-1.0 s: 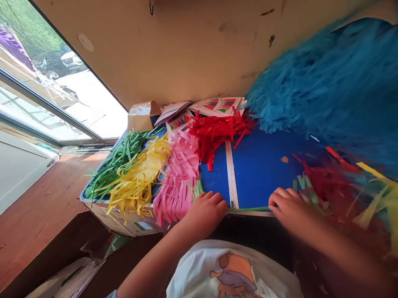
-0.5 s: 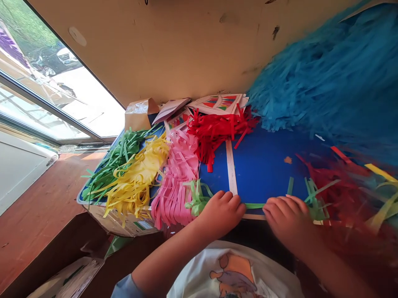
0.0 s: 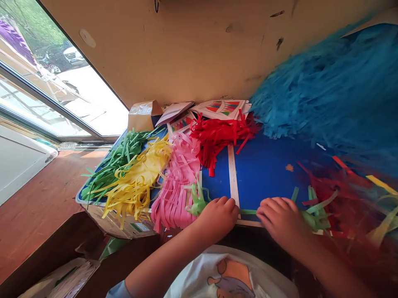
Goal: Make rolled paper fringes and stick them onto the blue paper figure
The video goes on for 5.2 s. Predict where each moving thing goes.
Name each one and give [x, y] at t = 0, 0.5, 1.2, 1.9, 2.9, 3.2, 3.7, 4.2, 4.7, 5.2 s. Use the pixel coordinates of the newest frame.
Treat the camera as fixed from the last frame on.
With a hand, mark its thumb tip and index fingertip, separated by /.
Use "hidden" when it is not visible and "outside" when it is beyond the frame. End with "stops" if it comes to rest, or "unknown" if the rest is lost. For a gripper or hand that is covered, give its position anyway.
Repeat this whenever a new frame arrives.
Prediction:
light green paper tassel: [249, 212] [243, 211] [246, 211] [249, 213] [262, 214] [258, 213] [250, 212] [254, 210] [251, 210] [259, 222]
left hand: [233, 214]/[233, 213] [219, 209]/[217, 210] [218, 207]/[216, 208] [270, 257]/[270, 221] [255, 212]/[254, 213] [243, 209]/[243, 211] [219, 201]/[221, 202] [222, 199]/[222, 199] [222, 197]/[221, 202] [252, 232]/[258, 221]
right hand: [261, 209]/[259, 216] [269, 210]/[268, 216] [273, 208]/[277, 218] [272, 211]/[281, 208] [272, 211]/[280, 208] [272, 211]/[281, 209] [273, 211]/[281, 211] [222, 236]/[225, 209] [250, 226]/[258, 205] [265, 230]/[262, 217]

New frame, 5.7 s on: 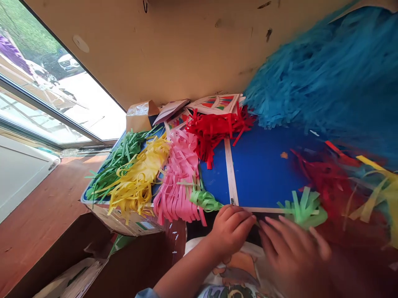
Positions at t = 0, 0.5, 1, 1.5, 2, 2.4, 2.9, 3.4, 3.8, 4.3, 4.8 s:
light green paper tassel: [256, 217] [259, 246] [257, 244] [263, 244] [258, 249] [227, 229] [267, 239] [252, 222] [228, 199] [225, 188] [226, 188]
left hand: [250, 224]/[258, 219] [261, 247]/[270, 243] [260, 239]/[272, 240] [264, 236]/[274, 236] [264, 235]/[274, 236] [269, 244]/[273, 243] [271, 245]/[275, 235] [252, 217]/[256, 223] [250, 153]/[246, 158] [241, 147]/[236, 152] [238, 150]/[237, 153]
right hand: [266, 234]/[259, 226] [272, 248]/[257, 245] [262, 246]/[270, 263] [263, 243]/[256, 243] [260, 245]/[258, 245] [275, 245]/[270, 240] [280, 242]/[272, 248] [297, 129]/[300, 130] [277, 131]/[278, 132] [243, 146]/[243, 147] [238, 146]/[238, 147]

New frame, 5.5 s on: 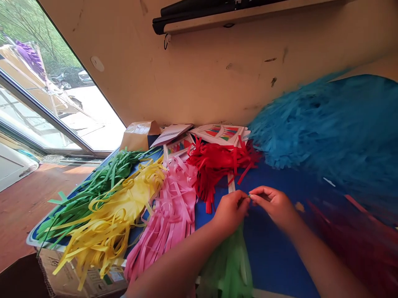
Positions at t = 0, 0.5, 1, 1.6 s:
light green paper tassel: [231, 258] [224, 258] [226, 253] [228, 246]
right hand: [249, 195]/[249, 194] [250, 195]/[251, 191] [250, 197]/[248, 189] [260, 184]/[258, 186]

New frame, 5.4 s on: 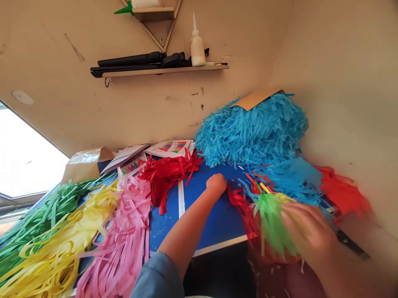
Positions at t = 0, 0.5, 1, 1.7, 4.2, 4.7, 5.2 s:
light green paper tassel: [272, 219] [280, 232] [273, 212] [259, 209] [266, 205] [257, 207] [257, 207]
red paper tassel: [243, 207] [240, 207] [218, 184] [203, 174] stops
yellow paper tassel: [283, 200] [308, 218] [267, 217] [252, 210] [247, 199] [240, 200] [240, 200]
orange paper tassel: [255, 184] [255, 184] [248, 173] hidden [232, 180] stops
blue paper tassel: hidden hidden [265, 171] [256, 173] hidden [179, 271] [162, 269]
left hand: [226, 182]/[222, 180] [227, 183]/[221, 178] [230, 169]/[222, 165] [250, 174]/[248, 174] unknown
right hand: [280, 215]/[276, 209] [265, 201]/[256, 197] [266, 178]/[266, 174] [255, 183]/[253, 177] [286, 215]/[288, 202] [253, 167]/[259, 173] [248, 172]/[252, 172]

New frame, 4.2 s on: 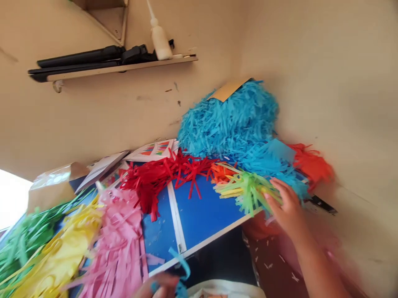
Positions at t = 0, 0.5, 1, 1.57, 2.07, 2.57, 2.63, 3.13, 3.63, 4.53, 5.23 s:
light green paper tassel: [250, 190] [241, 194] stops
yellow paper tassel: [233, 189] [267, 194] stops
orange paper tassel: [221, 172] [221, 172] [221, 172] [221, 172] [221, 172] [221, 172] [221, 172] [223, 170] [229, 145] [202, 290] [209, 281]
blue paper tassel: hidden [177, 272] [160, 275] [161, 277] [160, 282] [163, 281] [164, 280] [161, 279] [164, 280] [181, 277] [176, 266]
right hand: [270, 195]/[270, 183] [237, 157]/[243, 161] [234, 162]/[237, 161] [237, 166]/[236, 166] [239, 174]/[234, 170] [244, 168]/[236, 164] [245, 167]/[237, 163] [238, 169]/[237, 171] [242, 131]/[239, 133] [211, 268]/[209, 275] [205, 250]/[210, 255]

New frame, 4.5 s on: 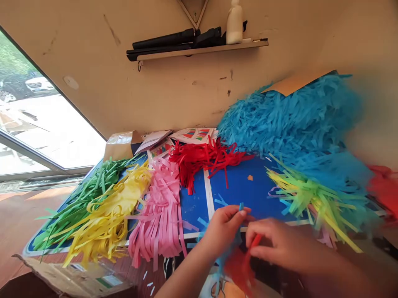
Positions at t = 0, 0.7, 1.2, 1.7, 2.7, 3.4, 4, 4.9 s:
yellow paper tassel: [320, 209] [320, 209] [320, 209] [320, 209] [320, 209] [320, 209] [320, 209] [285, 183]
orange paper tassel: [243, 263] [245, 259] [240, 239] [234, 250] [231, 256] [241, 266] [242, 269] [239, 280]
blue paper tassel: [221, 244] [213, 235] [217, 217] [209, 223] [210, 225] [211, 224] [209, 225] [207, 228]
left hand: [248, 208]/[253, 212] [247, 223]/[255, 232] [241, 224]/[248, 222] [227, 244]/[235, 233] [225, 249]/[230, 238] [238, 263]/[245, 253] [239, 265]/[247, 258] [228, 274]/[237, 264]
right hand: [253, 250]/[249, 254] [243, 232]/[245, 239] [249, 231]/[247, 233] [380, 226]/[383, 225] [333, 239]/[330, 238] [315, 233]/[315, 233] [323, 233]/[323, 234] [301, 192]/[311, 182]

